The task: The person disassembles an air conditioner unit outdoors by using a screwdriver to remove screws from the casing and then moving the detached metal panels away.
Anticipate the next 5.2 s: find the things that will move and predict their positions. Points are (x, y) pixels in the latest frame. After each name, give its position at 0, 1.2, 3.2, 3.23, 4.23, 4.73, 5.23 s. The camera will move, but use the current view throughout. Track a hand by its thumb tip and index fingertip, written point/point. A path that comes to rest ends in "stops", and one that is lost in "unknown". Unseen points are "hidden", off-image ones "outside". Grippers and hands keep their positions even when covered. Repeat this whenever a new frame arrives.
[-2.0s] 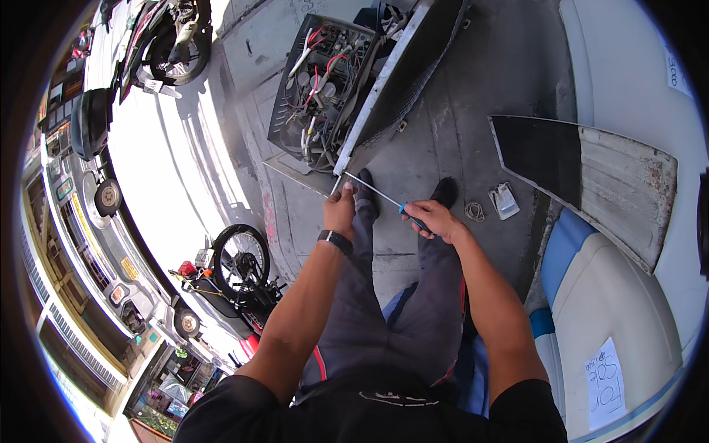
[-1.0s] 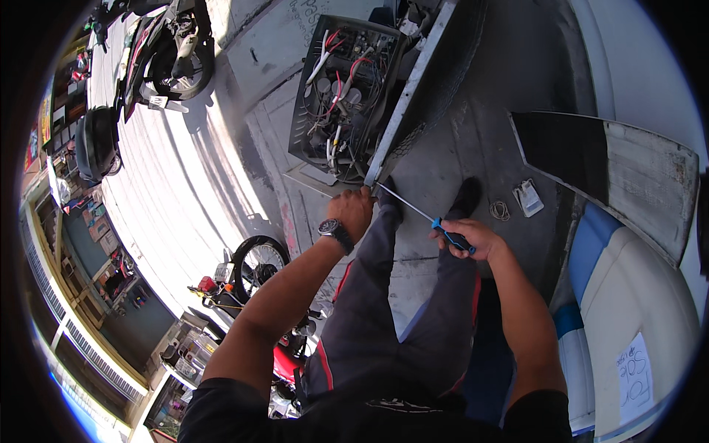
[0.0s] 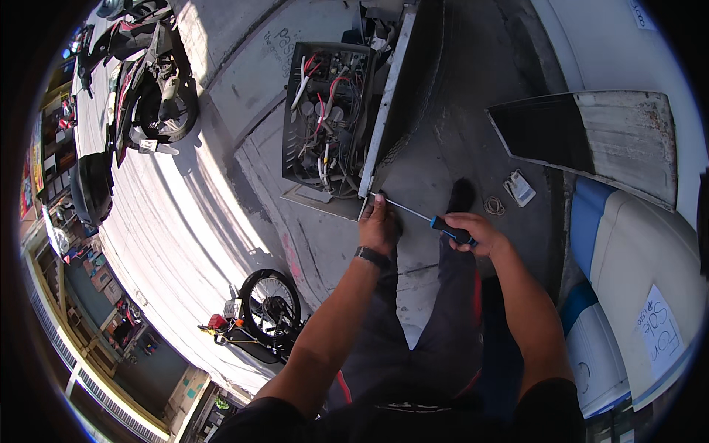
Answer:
blue and black handled screwdriver: (428, 219) (430, 216) (348, 192) (349, 194) (362, 199) (368, 240) (420, 129)
left hand: (379, 196)/(382, 196) (378, 193)/(383, 190) (336, 199)/(339, 212) (336, 200)/(339, 212) (324, 207)/(319, 229) (189, 180)/(193, 176) (180, 76)/(186, 75)
right hand: (445, 220)/(436, 228) (448, 232)/(449, 224) (357, 210)/(373, 202) (357, 212)/(373, 204) (361, 215)/(382, 206) (354, 252)/(371, 257) (380, 151)/(406, 160)

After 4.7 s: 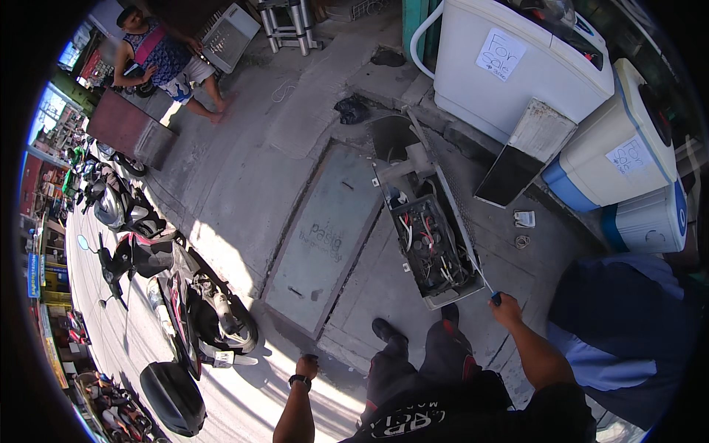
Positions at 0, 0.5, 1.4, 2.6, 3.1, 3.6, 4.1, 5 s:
blue and black handled screwdriver: (491, 290) (487, 203) outside outside (352, 233) (362, 358) (406, 370) (440, 310)
left hand: (318, 359)/(319, 355) (288, 267)/(292, 266) (338, 115)/(341, 117) (354, 122)/(356, 122) (277, 165)/(278, 166) (366, 247)/(364, 245) (414, 327)/(410, 327) (436, 295)/(435, 294)
right hand: (490, 302)/(499, 298) (482, 221)/(491, 217) outside outside (342, 243)/(354, 244) (355, 365)/(354, 367) (399, 380)/(398, 382) (439, 319)/(440, 317)

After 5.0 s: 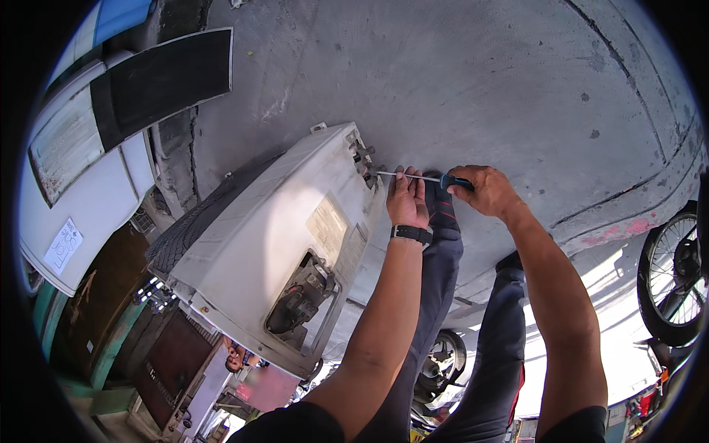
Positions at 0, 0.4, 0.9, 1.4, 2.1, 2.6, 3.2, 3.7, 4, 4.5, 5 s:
blue and black handled screwdriver: (434, 179) (422, 160) (415, 155) (411, 154) (407, 153) (412, 154) (416, 158) (408, 155) (448, 195) (398, 223) (399, 233)
left hand: (402, 173)/(404, 167) (390, 163)/(393, 159) (382, 163)/(387, 159) (379, 163)/(385, 160) (373, 166)/(379, 160) (379, 166)/(384, 162) (378, 165)/(383, 162) (376, 161)/(384, 158) (419, 184)/(418, 181) (392, 224)/(375, 211) (381, 227)/(365, 209)
right hand: (456, 189)/(456, 176) (445, 166)/(441, 154) (434, 158)/(434, 149) (422, 159)/(437, 145) (423, 157)/(434, 148) (430, 156)/(433, 149) (434, 163)/(433, 154) (437, 158)/(434, 147) (467, 210)/(469, 203) (409, 243)/(413, 233) (405, 248)/(408, 239)

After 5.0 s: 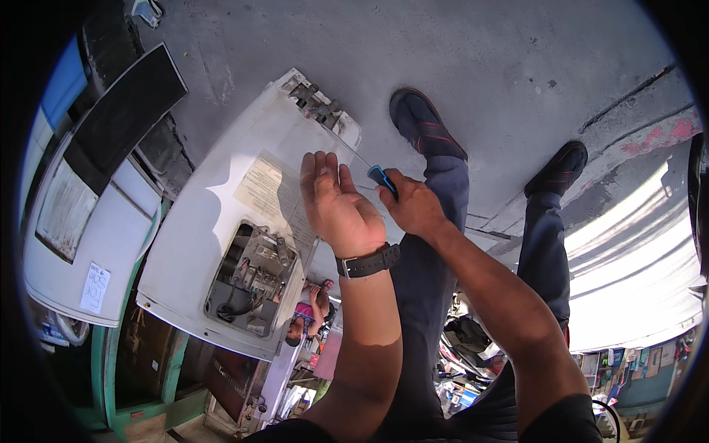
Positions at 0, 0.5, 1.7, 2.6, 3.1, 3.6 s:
blue and black handled screwdriver: (374, 172) (383, 133) (353, 77) (357, 78) (354, 76) (370, 24)
left hand: (325, 172)/(309, 156) (362, 163)/(350, 146) (360, 135)/(354, 125) (345, 120)/(345, 112) (337, 116)/(336, 111) (347, 126)/(339, 116)
right hand: (385, 188)/(390, 176) (396, 143)/(404, 132) (372, 67)/(381, 58) (369, 66)/(388, 64) (373, 66)/(381, 59) (394, 30)/(394, 13)

